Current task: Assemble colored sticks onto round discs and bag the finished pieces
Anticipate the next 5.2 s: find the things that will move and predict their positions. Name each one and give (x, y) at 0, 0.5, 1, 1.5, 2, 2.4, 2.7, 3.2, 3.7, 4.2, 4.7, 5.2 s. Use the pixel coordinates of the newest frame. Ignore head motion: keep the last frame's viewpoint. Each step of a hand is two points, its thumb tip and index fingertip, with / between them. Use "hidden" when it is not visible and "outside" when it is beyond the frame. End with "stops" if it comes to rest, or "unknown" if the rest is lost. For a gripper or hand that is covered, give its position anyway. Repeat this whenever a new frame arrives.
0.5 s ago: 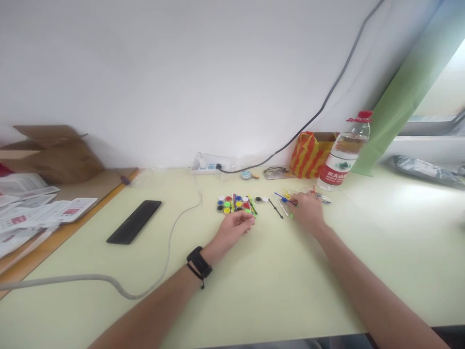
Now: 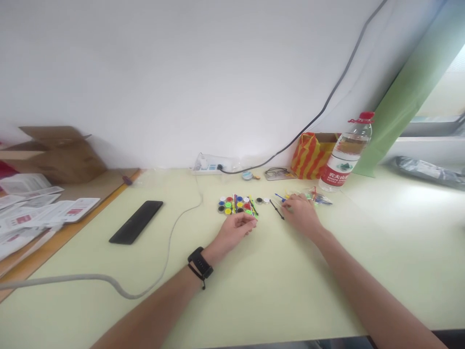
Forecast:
white stick: (282, 208) (281, 208) (280, 209) (279, 210) (276, 208) (275, 207) (275, 206) (274, 206) (275, 206) (274, 215) (263, 222) (249, 217)
white disc: (267, 200) (267, 200) (267, 200) (267, 200) (267, 200) (267, 200) (267, 200) (267, 200) (267, 200) (265, 218) (256, 230) (252, 222)
left hand: (259, 222)/(258, 224) (260, 222)/(258, 224) (259, 222)/(258, 225) (259, 223)/(258, 224) (260, 223)/(257, 225) (260, 223)/(257, 225) (260, 224)/(258, 226) (260, 225)/(258, 227) (261, 225)/(258, 227) (262, 232)/(260, 218) (263, 233)/(259, 231) (259, 223)/(258, 221)
right hand: (285, 208)/(284, 212) (284, 203)/(283, 206) (282, 209)/(280, 210) (282, 205)/(280, 207) (281, 207)/(278, 208) (281, 208)/(278, 210) (282, 210)/(278, 211) (280, 208)/(277, 210) (280, 207)/(276, 208) (282, 212)/(284, 220) (272, 219)/(277, 228) (258, 216)/(253, 218)

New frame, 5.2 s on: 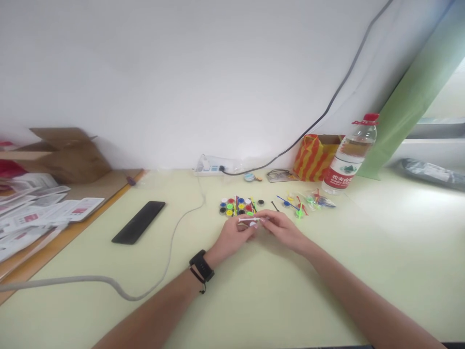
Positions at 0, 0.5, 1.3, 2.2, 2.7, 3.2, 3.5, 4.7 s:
white stick: (250, 220) (250, 219) (252, 225) (257, 227) stops
right hand: (259, 219)/(254, 220) (258, 224)/(259, 228) (259, 224)/(259, 224) (261, 220)/(260, 216) (265, 211)/(264, 221) (259, 219)/(263, 222) (259, 221)/(259, 217) (260, 218)/(259, 223)

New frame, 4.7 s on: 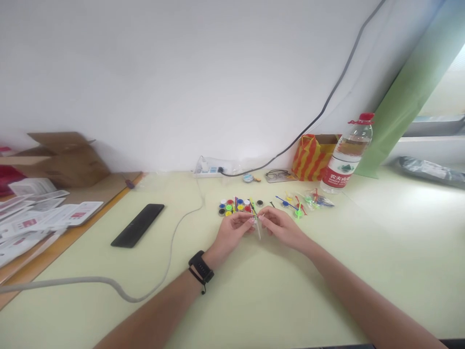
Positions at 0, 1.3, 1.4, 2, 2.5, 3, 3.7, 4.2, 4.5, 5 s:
white stick: (258, 226) (256, 227) (256, 226) (255, 221) (256, 223) (253, 220) (253, 226) (250, 217) (251, 219) (251, 222)
left hand: (257, 220)/(255, 218) (256, 219)/(254, 218) (256, 220)/(254, 218) (256, 220)/(254, 218) (258, 221)/(256, 221) (255, 217)/(253, 216) (255, 219)/(253, 220) (249, 213)/(249, 214) (252, 216)/(250, 215) (251, 216)/(249, 215)
right hand: (259, 219)/(258, 223) (261, 216)/(256, 217) (259, 218)/(254, 217) (261, 216)/(257, 218) (263, 214)/(260, 224) (263, 213)/(271, 234) (268, 208)/(271, 228) (265, 215)/(267, 192) (267, 213)/(265, 197) (267, 210)/(264, 196)

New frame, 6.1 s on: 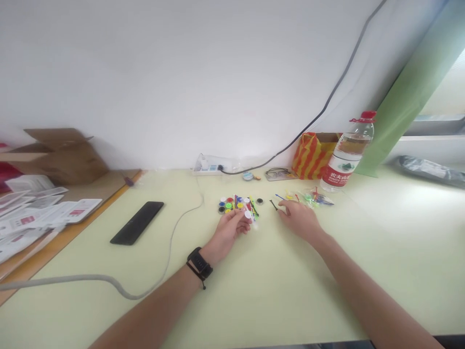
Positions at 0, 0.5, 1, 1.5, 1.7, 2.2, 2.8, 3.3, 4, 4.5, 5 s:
white stick: (248, 215) (245, 219) (252, 220) (265, 235) (266, 237) (268, 239) (271, 239) (271, 239) (271, 239) (272, 243) hidden
white disc: (248, 214) (244, 219) (252, 219) (264, 233) (265, 236) (268, 238) (271, 239) (271, 239) (271, 239) (271, 238) hidden
black stick: (274, 205) (272, 210) (270, 201) (268, 207) (269, 207) (267, 206) (266, 206) (266, 204) (263, 224) (261, 231) (276, 201)
black disc: (259, 201) (259, 201) (259, 201) (259, 201) (259, 201) (259, 201) (260, 200) (260, 200) (258, 229) (251, 230) (252, 231)
left hand: (247, 211)/(247, 216) (248, 209)/(245, 220) (250, 212)/(249, 223) (264, 230)/(261, 239) (265, 236)/(262, 244) (264, 237)/(267, 242) (264, 240)/(267, 238) (264, 240)/(267, 239) (261, 237)/(262, 225) (258, 235)/(261, 226) (259, 236)/(260, 232)
right hand: (283, 213)/(279, 209) (282, 214)/(279, 218) (282, 212)/(276, 214) (274, 217)/(265, 215) (272, 219)/(265, 215) (271, 220)/(266, 219) (273, 219)/(266, 215) (273, 218)/(268, 213) (267, 213)/(282, 224) (267, 235)/(279, 230) (276, 205)/(278, 205)

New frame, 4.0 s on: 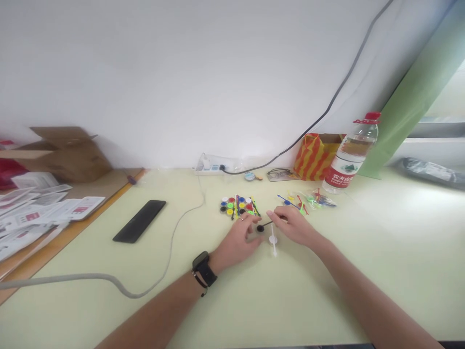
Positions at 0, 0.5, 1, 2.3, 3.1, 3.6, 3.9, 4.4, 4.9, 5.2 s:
white stick: (273, 239) (274, 244) hidden (293, 205) stops
white disc: (273, 239) (273, 239) hidden (293, 205) stops
black stick: (267, 224) (266, 231) (280, 201) (253, 218) (254, 221) (257, 226) (258, 219) stops
black disc: (260, 229) (254, 230) (255, 231) (255, 221) (258, 222) (259, 222) (258, 218) stops
left hand: (263, 238)/(264, 225) (260, 235)/(262, 227) (261, 236)/(262, 232) (262, 224)/(262, 219) (262, 225)/(259, 223) (260, 220)/(259, 220) (257, 218)/(257, 213) stops
right hand: (269, 214)/(285, 225) (269, 235)/(281, 231) (279, 205)/(280, 206) (264, 220)/(262, 222) (263, 223)/(261, 223) (265, 216)/(263, 216) (270, 211)/(266, 202) (268, 212)/(280, 231) (264, 218)/(266, 217) (265, 218)/(262, 207)

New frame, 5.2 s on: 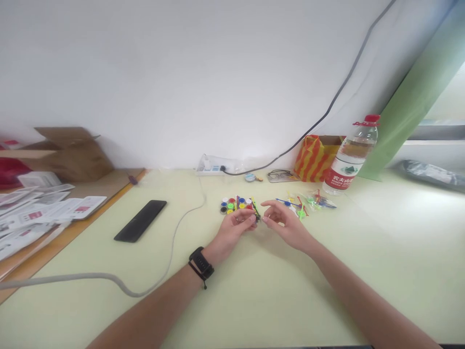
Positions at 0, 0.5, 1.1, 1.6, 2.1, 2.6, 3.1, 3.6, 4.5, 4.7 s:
blue disc with blue stick: (287, 204) (287, 204) (287, 204) (287, 204) (281, 209) (277, 212) (280, 230) (260, 265) (254, 252) (254, 252)
white stick: (293, 206) (293, 206) hidden hidden hidden hidden (285, 221) (255, 251) (267, 251) hidden
black stick: (257, 217) (257, 221) (258, 220) (254, 218) (251, 216) (251, 214) (249, 215) (256, 216) (258, 244) hidden
black disc: (257, 218) (256, 219) (257, 219) (254, 218) (251, 215) (250, 213) (248, 214) (251, 221) (258, 244) hidden
red disc with red stick: (303, 206) (303, 206) (303, 206) (297, 204) (293, 202) (289, 201) (289, 217) (283, 226) (271, 245) (271, 245)
left hand: (257, 219)/(256, 214) (256, 218)/(256, 213) (257, 219)/(255, 214) (253, 216)/(253, 214) (250, 211)/(251, 213) (247, 209)/(250, 216) (248, 210)/(248, 213) (259, 222)/(258, 218) (274, 260)/(283, 245) (273, 256)/(279, 252)
right hand: (264, 219)/(262, 208) (263, 223)/(259, 203) (265, 218)/(271, 224) (285, 207)/(290, 193) (279, 216)/(278, 205) (279, 216)/(274, 204) (291, 240)/(277, 223) (273, 273)/(252, 258) (274, 237)/(267, 218) (266, 198)/(263, 189)

